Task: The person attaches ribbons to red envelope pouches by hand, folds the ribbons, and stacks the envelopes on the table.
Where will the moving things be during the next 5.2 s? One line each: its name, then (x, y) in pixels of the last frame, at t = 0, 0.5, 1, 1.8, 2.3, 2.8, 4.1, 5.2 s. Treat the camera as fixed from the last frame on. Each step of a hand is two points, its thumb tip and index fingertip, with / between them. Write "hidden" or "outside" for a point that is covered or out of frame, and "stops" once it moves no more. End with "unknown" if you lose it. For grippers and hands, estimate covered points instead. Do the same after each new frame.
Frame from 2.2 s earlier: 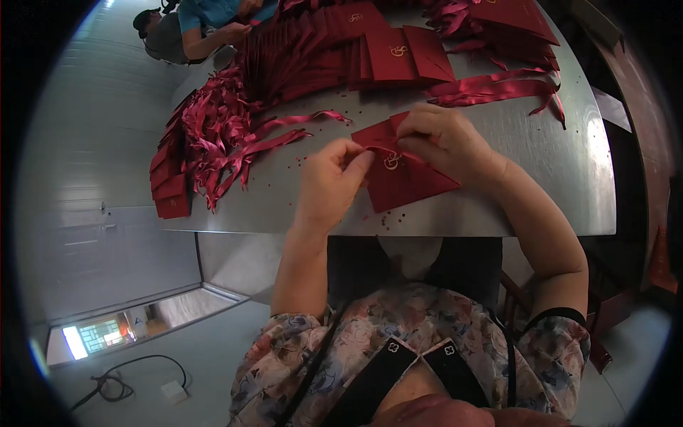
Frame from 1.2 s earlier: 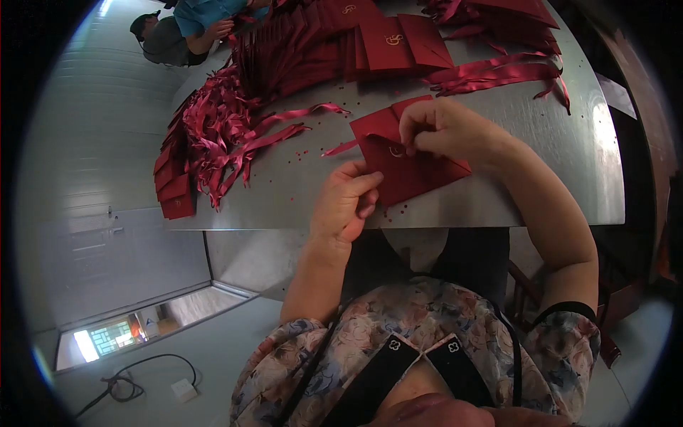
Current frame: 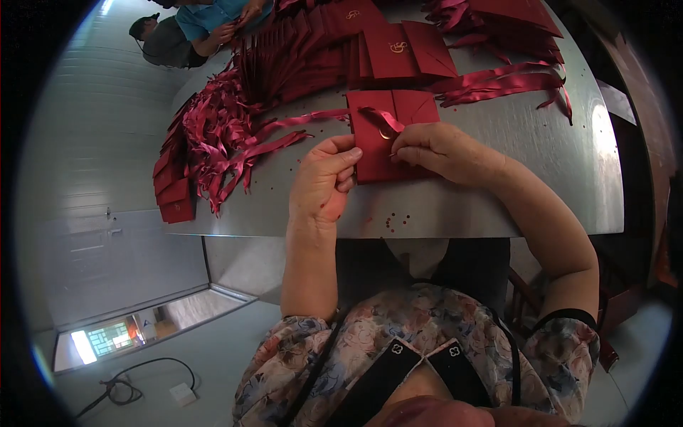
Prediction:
red paper pouch with gold logo: (394, 136) (388, 141) (394, 132) (405, 131) (419, 123) (419, 134) (408, 154) (410, 151)
red satin ribbon: (392, 122) (387, 121) (388, 116) (401, 110) (405, 106) (433, 123) (405, 131) (399, 136)
left hand: (358, 150)/(357, 137) (372, 155)/(371, 135) (365, 137)/(358, 132) (391, 148)/(386, 138) (385, 156)/(390, 141) (382, 159)/(388, 146) (347, 193)/(344, 192) (339, 161)/(342, 148)
right hand: (400, 155)/(395, 154) (399, 153)/(401, 152) (399, 145)/(401, 144) (408, 155)/(409, 145) (407, 160)/(405, 149) (426, 100)/(430, 109) (412, 116)/(402, 99) (408, 122)/(396, 108)

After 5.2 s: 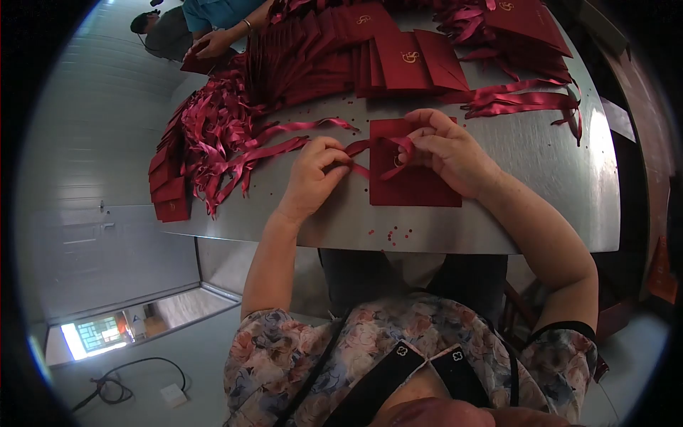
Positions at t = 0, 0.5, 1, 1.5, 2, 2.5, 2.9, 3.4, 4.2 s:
red paper pouch with gold logo: (414, 163) (415, 164) (413, 154) (423, 208) (433, 211) (433, 211) (433, 211) (433, 211) (426, 212)
red satin ribbon: (404, 147) (395, 152) (375, 154) (379, 223) (360, 209) (360, 209) (360, 209) (360, 209) (373, 233)
red satin ribbon: hidden hidden hidden hidden hidden (523, 105) (534, 104) (586, 130) (506, 218)
left hand: (343, 170)/(347, 157) (331, 162)/(327, 157) (314, 156)/(314, 153) (300, 150)/(310, 152) (299, 147)/(309, 152) (301, 148)/(308, 154) (304, 149)/(307, 156) (307, 152)/(309, 155) (377, 183)/(381, 183)
right hand: (417, 136)/(405, 120) (414, 135)/(406, 125) (394, 195)/(393, 171) (424, 269)/(407, 246) (432, 140)/(428, 120) (449, 112)/(451, 107) (462, 90)/(463, 87) (612, 122)/(612, 113) (430, 209)/(430, 200)

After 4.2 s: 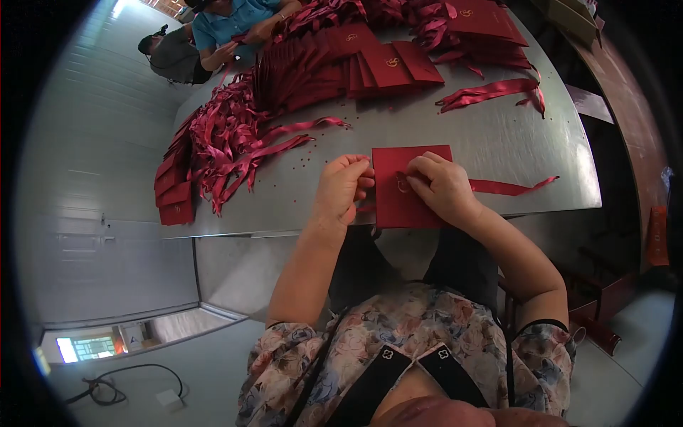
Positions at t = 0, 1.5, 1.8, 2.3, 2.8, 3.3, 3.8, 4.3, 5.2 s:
red paper pouch with gold logo: (412, 188) (414, 183) (413, 184) (414, 180) (413, 177) (411, 176) (409, 174) (394, 183) (388, 159)
red satin ribbon: (366, 209) (371, 229) (373, 228) (336, 162) (332, 163) (329, 163) (331, 161) (333, 155) (335, 146)
red satin ribbon: (486, 187) (486, 183) (486, 183) (486, 184) (486, 183) (477, 171) (464, 161) (471, 172) (420, 161)
left hand: (367, 160)/(370, 162) (385, 158)/(387, 150) (392, 163)/(394, 153) (391, 158)/(390, 150) (384, 152)/(385, 148) (381, 156)/(384, 148) (375, 155)/(376, 150) (366, 152)/(372, 150) (330, 168)/(329, 173)
right hand: (414, 179)/(413, 171) (411, 182)/(413, 172) (410, 182)/(412, 174) (412, 178)/(411, 169) (408, 164)/(409, 157) (397, 151)/(401, 148) (385, 152)/(386, 145) (387, 170)/(389, 143) (452, 154)/(448, 128)

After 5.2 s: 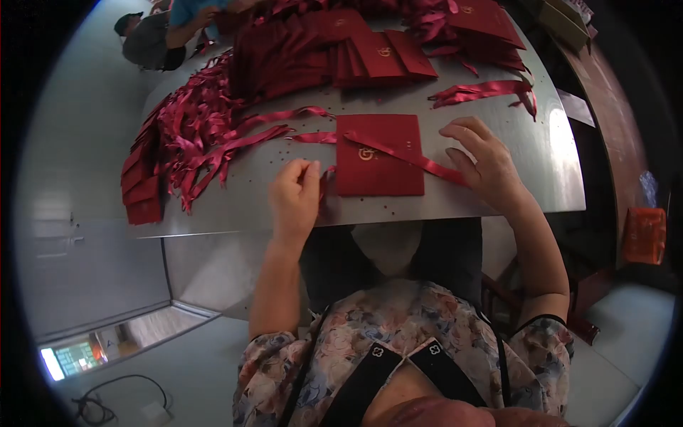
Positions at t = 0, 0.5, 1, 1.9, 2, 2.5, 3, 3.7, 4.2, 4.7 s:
red paper pouch with gold logo: (379, 156) (382, 155) (389, 153) (395, 136) (397, 134) (391, 127) (395, 126) (393, 126) (404, 121) (418, 117)
red satin ribbon: (318, 139) (318, 139) (318, 139) (335, 114) (337, 112) (337, 102) (343, 102) (339, 101) (348, 102) (361, 99)
red satin ribbon: (416, 160) (427, 164) (430, 155) (412, 139) (415, 141) (390, 122) (393, 118) (393, 117) (403, 107) (419, 107)
left hand: (316, 164)/(313, 168) (337, 168)/(337, 171) (339, 168)/(343, 173) (350, 148)/(345, 144) (354, 146)/(349, 142) (350, 134)/(345, 129) (361, 136)/(357, 126) (360, 134)/(353, 125) (371, 132)/(367, 127) (385, 132)/(383, 128)
right hand: (450, 154)/(447, 127) (496, 190)/(496, 184) (473, 179)/(482, 178) (412, 99)/(401, 94) (409, 107)/(398, 104) (406, 157)/(402, 154) (404, 156)/(398, 152) (396, 149)/(394, 143) (395, 142)/(392, 133) (399, 144)/(402, 137)

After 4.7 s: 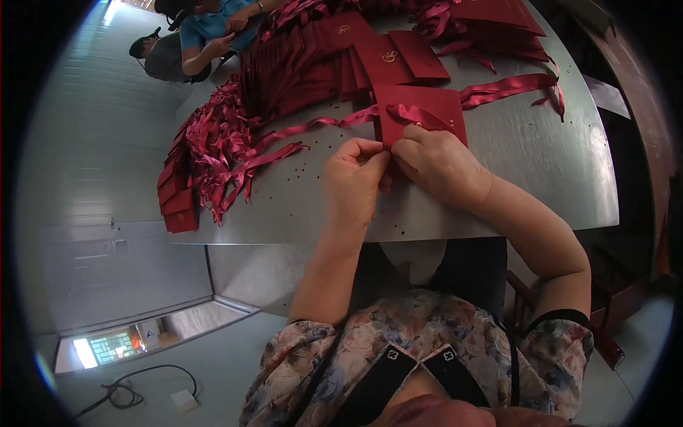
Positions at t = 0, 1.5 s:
red satin ribbon: (361, 116) (355, 139)
left hand: (386, 152)/(385, 147) (394, 173)/(393, 171)
right hand: (403, 163)/(405, 156) (419, 115)/(431, 110)

